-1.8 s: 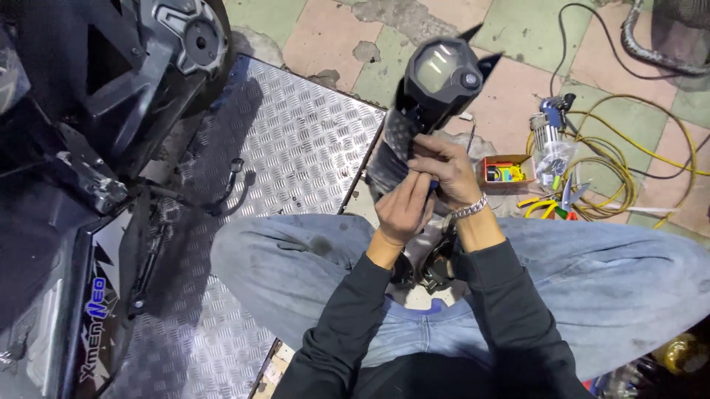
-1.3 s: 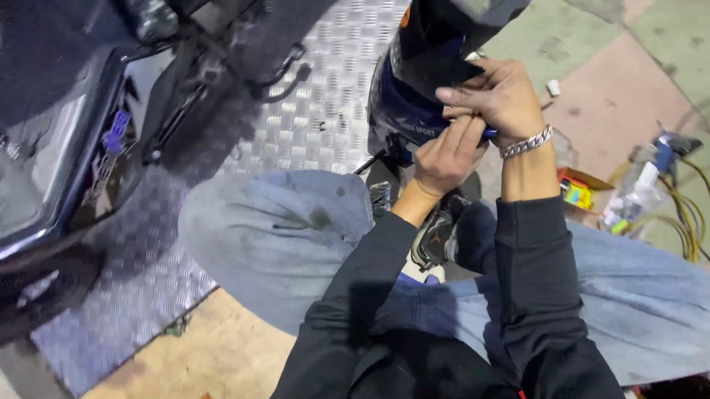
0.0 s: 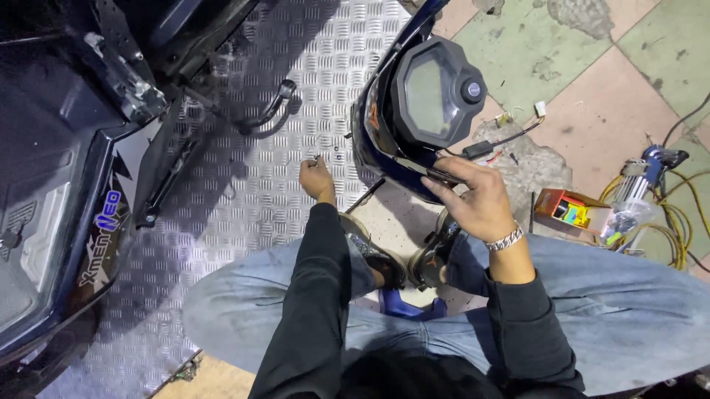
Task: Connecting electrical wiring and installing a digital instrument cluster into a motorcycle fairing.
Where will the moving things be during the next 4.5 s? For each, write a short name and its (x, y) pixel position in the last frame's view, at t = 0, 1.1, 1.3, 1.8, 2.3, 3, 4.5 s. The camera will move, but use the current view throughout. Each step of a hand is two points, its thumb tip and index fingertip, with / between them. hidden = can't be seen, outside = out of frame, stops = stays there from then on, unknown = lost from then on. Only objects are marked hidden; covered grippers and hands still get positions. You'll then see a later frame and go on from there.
black fairing with digital instrument cluster: (427, 109) (429, 124) (424, 122) (428, 126) (426, 125) (418, 123) (399, 124)
small dark screw: (314, 162) (448, 190) (442, 186) (433, 180) (417, 181) (400, 182) (355, 171)
left hand: (320, 160)/(315, 163) (437, 185)/(435, 180) (435, 186)/(437, 178) (428, 180)/(422, 168) (385, 178)/(377, 172) (398, 182)/(388, 176) (346, 171)/(340, 163)
right hand: (427, 184)/(431, 169) (442, 190)/(439, 174) (429, 187)/(435, 173) (431, 184)/(434, 173) (454, 176)/(453, 170) (468, 171)/(464, 164) (393, 201)/(390, 197)

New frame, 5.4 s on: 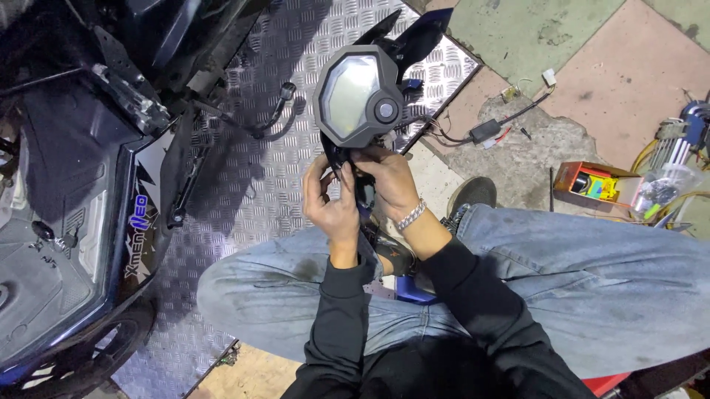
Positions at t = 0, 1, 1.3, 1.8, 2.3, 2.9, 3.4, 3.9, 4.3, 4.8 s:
left hand: (349, 162)/(327, 156) (349, 163)/(331, 156) (349, 163)/(330, 156) (336, 168)/(335, 160) (338, 160)/(334, 156) (337, 157)/(338, 157) (332, 153)/(341, 160) (330, 150)/(342, 169) (333, 154)/(348, 173) (330, 149)/(350, 174)

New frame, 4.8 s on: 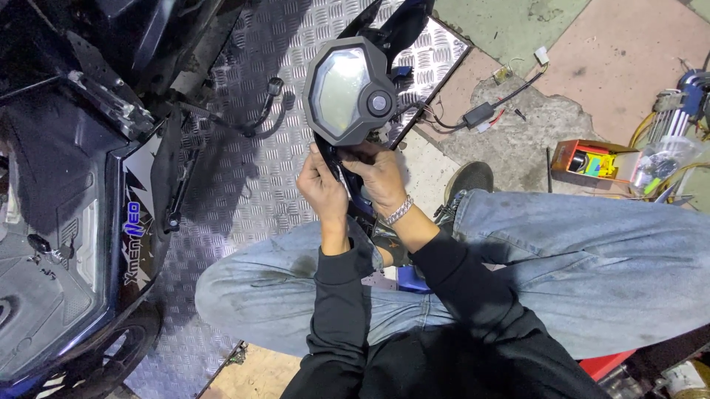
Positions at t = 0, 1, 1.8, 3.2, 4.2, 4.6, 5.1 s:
left hand: (314, 147)/(337, 171) (319, 149)/(333, 161) (323, 153)/(337, 164) (328, 154)/(340, 162) (330, 156)/(330, 149) stops
right hand: (338, 159)/(343, 145) (339, 160)/(343, 143) (341, 159)/(344, 145) (345, 156)/(349, 143) (370, 170)/(368, 165) (415, 184)/(412, 176) (410, 173)/(413, 171)

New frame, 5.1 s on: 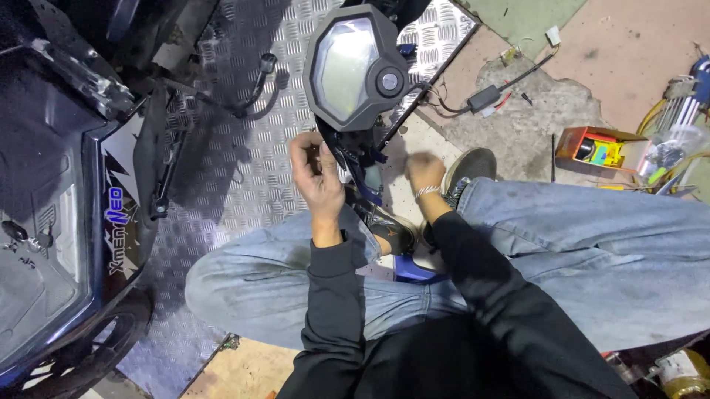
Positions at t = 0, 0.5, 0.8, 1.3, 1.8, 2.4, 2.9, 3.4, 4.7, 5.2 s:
left hand: (325, 143)/(325, 140) (330, 145)/(325, 141) (334, 145)/(330, 146) (333, 146)/(329, 148) (334, 145)/(330, 146) (330, 143)/(334, 147) (322, 141)/(339, 161) (334, 147)/(334, 144) (344, 151)/(333, 144) (325, 143)/(311, 134)
right hand: (411, 161)/(413, 159) (350, 147)/(356, 134) (343, 143)/(349, 131) (347, 146)/(351, 131) (344, 144)/(349, 138) (345, 145)/(350, 130) (344, 147)/(350, 134) (348, 144)/(353, 136) (352, 142)/(359, 136) (366, 188)/(362, 159)

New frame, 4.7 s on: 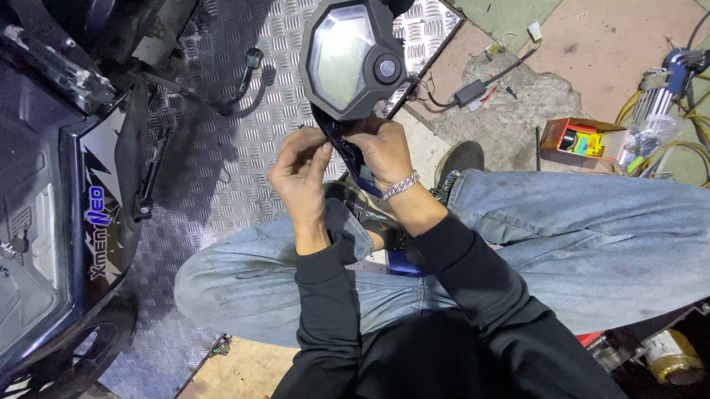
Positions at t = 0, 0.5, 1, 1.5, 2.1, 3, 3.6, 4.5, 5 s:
black fairing with digital instrument cluster: (358, 73) (357, 68) (368, 57) (360, 61) (352, 70) (361, 73) (371, 70) (358, 69) (355, 66)
small dark screw: hidden hidden (315, 108) (274, 114) (346, 166) (322, 120) (328, 114) hidden hidden
left hand: (332, 141)/(321, 135) (311, 140)/(297, 131) (319, 113)/(316, 107) (278, 112)/(266, 109) (342, 178)/(331, 166) (318, 127)/(312, 118) (328, 121)/(318, 116) (334, 146)/(302, 123) (338, 146)/(304, 122)
right hand: (340, 134)/(346, 128) (354, 177)/(350, 149) (368, 168)/(366, 160) (356, 164)/(356, 155) (353, 169)/(356, 158) (357, 166)/(359, 157) (357, 162)/(360, 154) (341, 126)/(342, 114) (342, 124)/(341, 117)

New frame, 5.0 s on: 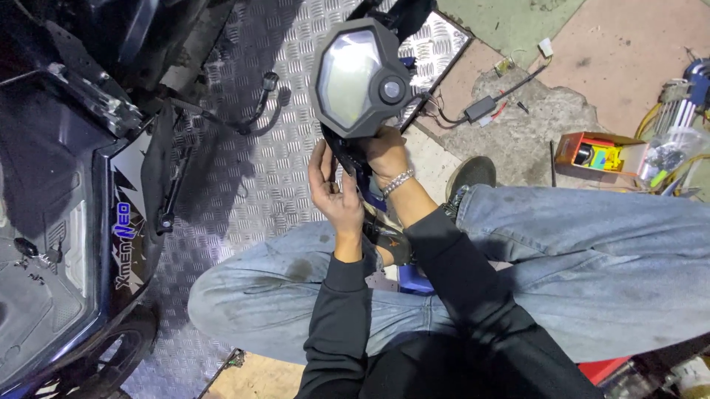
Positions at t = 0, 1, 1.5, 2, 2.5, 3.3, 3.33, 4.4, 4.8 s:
left hand: (349, 165)/(318, 143) (330, 139)/(322, 133) (324, 134)/(329, 139) (334, 139)/(327, 134) (331, 138)/(328, 136) (330, 135)/(332, 138) (331, 136)/(332, 137) (336, 144)/(328, 137) (336, 140)/(305, 125)

